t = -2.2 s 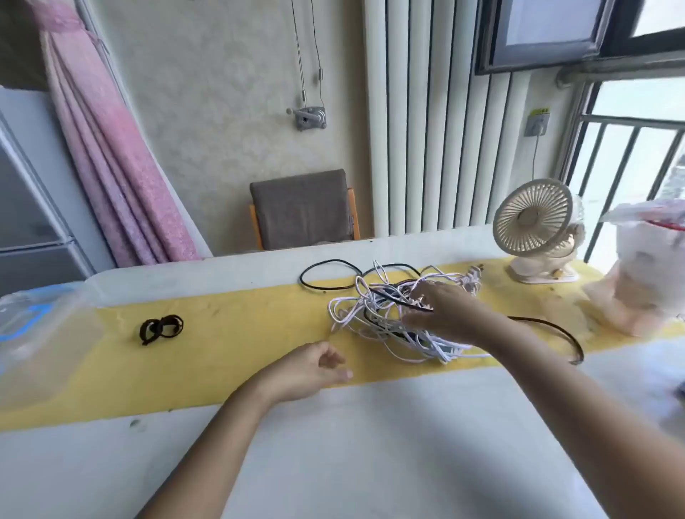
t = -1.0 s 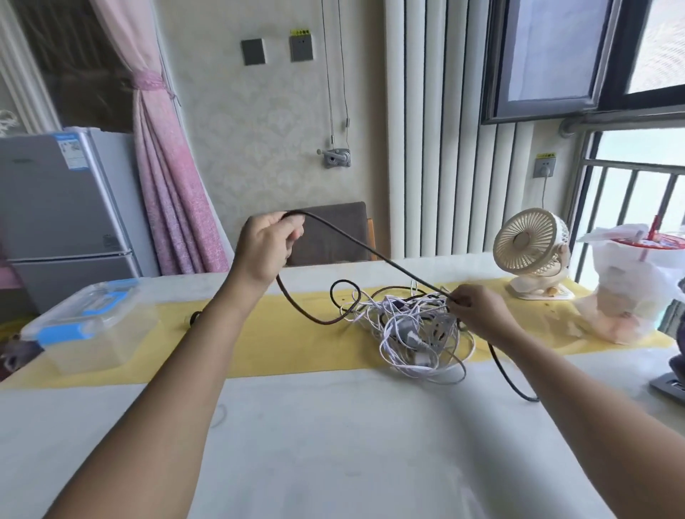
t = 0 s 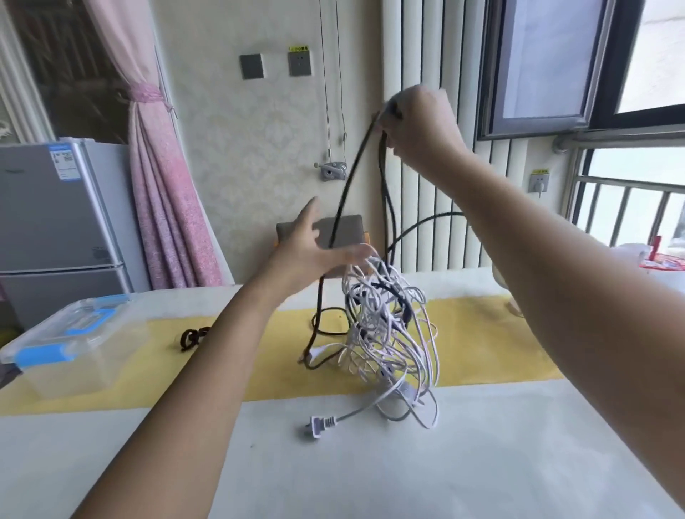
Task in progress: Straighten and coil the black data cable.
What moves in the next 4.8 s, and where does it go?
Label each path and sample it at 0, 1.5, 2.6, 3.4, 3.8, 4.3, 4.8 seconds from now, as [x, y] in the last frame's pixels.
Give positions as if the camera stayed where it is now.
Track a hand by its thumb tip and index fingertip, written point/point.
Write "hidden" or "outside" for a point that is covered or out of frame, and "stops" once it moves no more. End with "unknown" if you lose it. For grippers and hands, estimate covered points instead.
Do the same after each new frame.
long black data cable: [380, 182] [311, 254] [298, 290] [301, 238] [303, 324] [302, 323] [331, 350]
tangle of white cables: [387, 337] [367, 368] [360, 387] [405, 321] [412, 379] [404, 378] [406, 389]
left hand: [377, 253]/[328, 201] [314, 227]/[328, 221] [286, 238]/[303, 238] [242, 191]/[247, 191] [236, 290]/[242, 287] [314, 279]/[302, 263] [316, 260]/[325, 278]
right hand: [387, 113]/[382, 136] [346, 276]/[354, 290] [322, 298]/[315, 314] [379, 133]/[391, 140] [392, 302]/[387, 307] [354, 265]/[359, 279] [390, 348]/[399, 324]

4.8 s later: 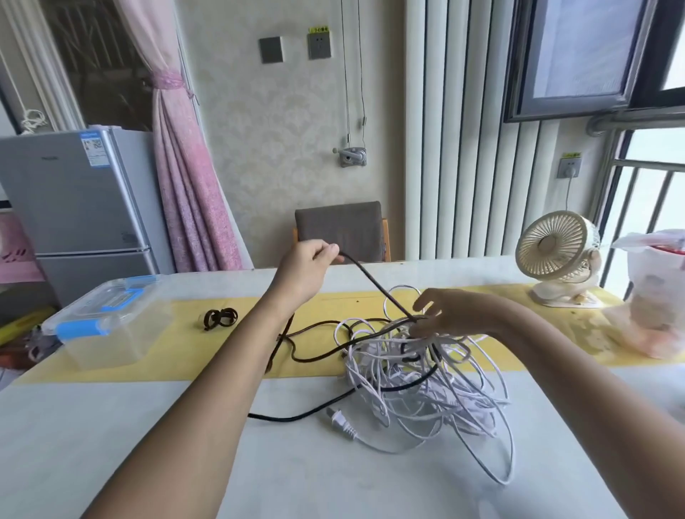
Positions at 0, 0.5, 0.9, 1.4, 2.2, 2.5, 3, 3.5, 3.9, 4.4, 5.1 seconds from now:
long black data cable: [348, 332] [314, 335] [301, 365] [309, 366] [291, 358] [288, 360] [291, 357] [305, 367] [302, 353] [310, 359] [317, 370]
tangle of white cables: [423, 375] [398, 359] [396, 380] [399, 354] [379, 330] [384, 332] [369, 317] [361, 326] [379, 330] [391, 333] [394, 341]
left hand: [334, 243]/[343, 261] [273, 225]/[285, 232] [346, 317]/[354, 303] [340, 309]/[334, 305] [335, 338]/[312, 325] [359, 345]/[348, 305] [348, 314]/[341, 327] [362, 315]/[337, 322] [363, 338]/[341, 322] [362, 352]/[370, 301] [375, 336]/[378, 315]
right hand: [407, 332]/[417, 310] [410, 310]/[413, 325] [384, 341]/[390, 351] [419, 287]/[412, 287] [403, 282]/[404, 294] [404, 279]/[409, 302] [377, 304]/[380, 321] [375, 325]/[368, 321] [374, 293]/[375, 299] [418, 286]/[415, 291] [381, 301]/[407, 312]

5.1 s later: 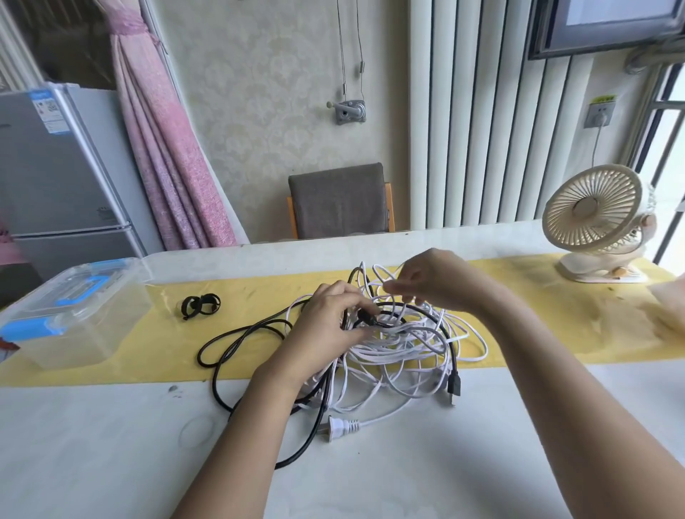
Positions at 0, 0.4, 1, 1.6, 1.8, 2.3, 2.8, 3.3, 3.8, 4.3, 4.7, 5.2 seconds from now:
long black data cable: [305, 375] [309, 377] [307, 355] [330, 355] [337, 351] [327, 357] [338, 375] [344, 351] [340, 338] [336, 338] [343, 349] [335, 361]
tangle of white cables: [398, 342] [389, 347] [396, 346] [397, 349] [398, 347] [385, 346] [389, 360] [394, 352] [390, 349] [385, 347] [391, 349] [373, 366]
left hand: [375, 331]/[378, 305] [358, 311]/[352, 294] [357, 265]/[339, 273] [384, 303]/[390, 301] [372, 341]/[392, 328] [361, 333]/[375, 324] [353, 331]/[376, 344] [352, 275]/[362, 286] [322, 259]/[341, 266] [303, 255]/[323, 255] [363, 298]/[366, 295] [334, 291]/[334, 294]
right hand: [382, 289]/[414, 302] [404, 292]/[400, 299] [426, 318]/[409, 285] [410, 245]/[404, 253] [419, 209]/[408, 213] [435, 364]/[421, 361] [397, 339]/[414, 345] [366, 264]/[371, 264] [351, 315]/[389, 304] [375, 297]/[368, 307] [365, 263]/[346, 277] [326, 347]/[347, 327]

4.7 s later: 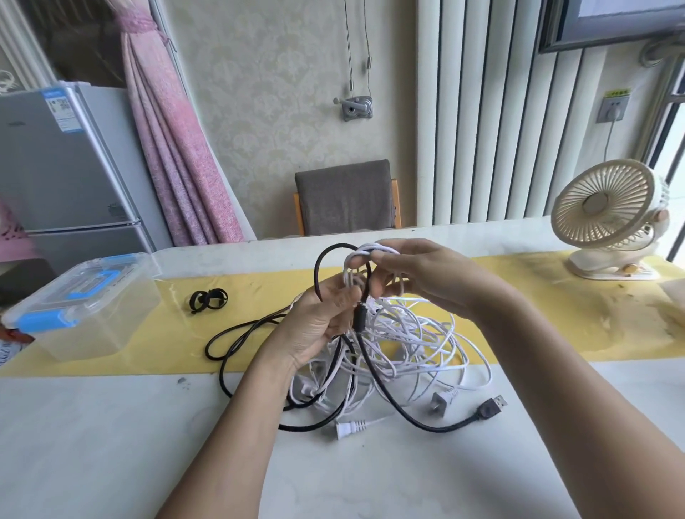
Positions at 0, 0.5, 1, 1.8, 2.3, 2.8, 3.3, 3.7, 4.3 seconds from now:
long black data cable: [348, 342] [341, 355] [334, 345] [334, 345] [341, 342] [344, 330] [362, 310] [348, 329] [272, 363]
tangle of white cables: [396, 342] [378, 361] [374, 354] [377, 356] [378, 371] [389, 390] [407, 381] [374, 410] [374, 410]
left hand: [368, 293]/[371, 290] [340, 286]/[340, 289] [336, 282]/[334, 283] [348, 285]/[332, 291] [369, 321]/[374, 300] [348, 272]/[353, 266] [359, 358]/[347, 326] [305, 412]/[294, 392] [225, 260]/[239, 255]
right hand: [370, 258]/[351, 272] [331, 341]/[353, 322] [322, 321]/[355, 321] [350, 305]/[379, 305] [403, 261]/[399, 254] [402, 224]/[409, 254] [487, 179]/[467, 200] [469, 257]/[450, 236] [335, 302]/[349, 311]

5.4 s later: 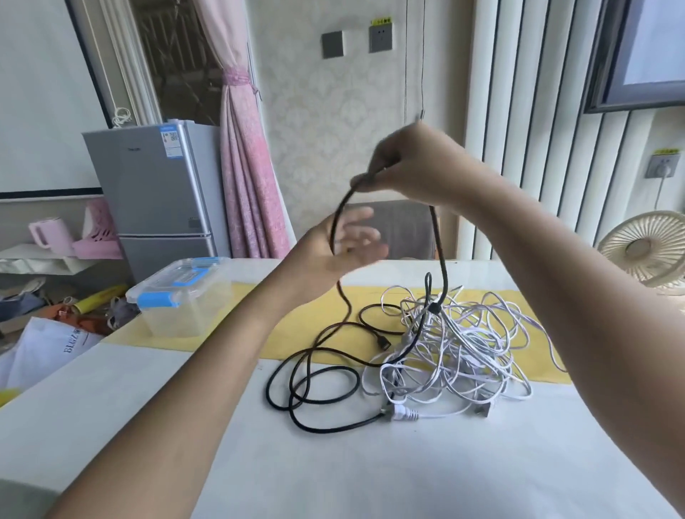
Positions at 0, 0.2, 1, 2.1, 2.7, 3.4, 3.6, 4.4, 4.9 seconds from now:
long black data cable: [348, 321] [347, 329] [307, 363] [303, 356] [312, 359] [306, 347] [329, 352] [308, 327] [287, 339]
tangle of white cables: [455, 348] [455, 348] [455, 348] [480, 348] [491, 348] [496, 337] [489, 339] [502, 342] [495, 352]
left hand: [387, 254]/[378, 227] [323, 208]/[324, 235] [203, 308]/[215, 307] [399, 395]/[387, 374] [365, 397]/[360, 402] [228, 322]/[210, 314] [324, 316]/[325, 276] [287, 261]/[286, 273] [225, 299]/[232, 294]
right hand: [351, 182]/[375, 184] [369, 205]/[371, 194] [346, 341]/[345, 326] [455, 350]/[447, 328] [450, 374]/[435, 350] [541, 333]/[528, 318] [536, 332]/[502, 291] [524, 349]/[495, 338] [531, 361]/[495, 336]

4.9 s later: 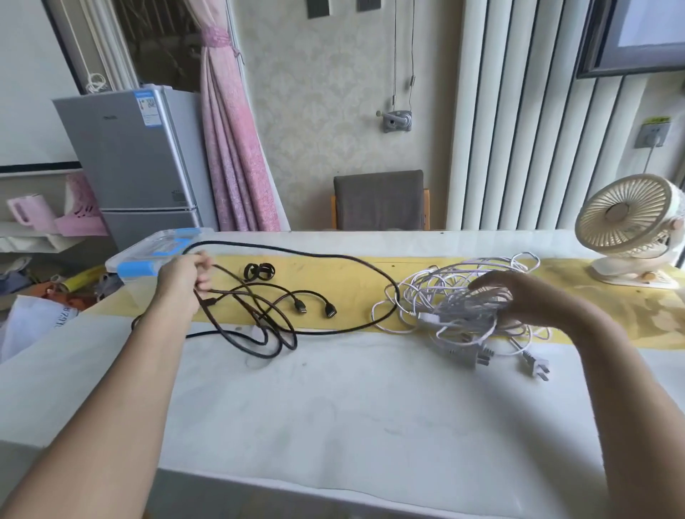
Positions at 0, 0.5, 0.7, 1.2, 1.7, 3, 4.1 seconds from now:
long black data cable: [268, 305] [269, 319] [275, 322] [280, 325] [271, 298] [299, 325] [281, 316]
tangle of white cables: [466, 308] [475, 308] [472, 308] [461, 308] [462, 291] stops
left hand: [204, 265]/[210, 260] [247, 282]/[228, 250] [302, 284]/[295, 266] [357, 327]/[365, 335] [263, 206]/[285, 198] [272, 309]/[275, 315] [295, 196]/[302, 196]
right hand: [503, 321]/[470, 297] [420, 281]/[388, 279] [407, 296]/[397, 291] [418, 223]/[416, 226] [411, 195]/[401, 219] [397, 267]/[390, 273] [282, 262]/[283, 253]

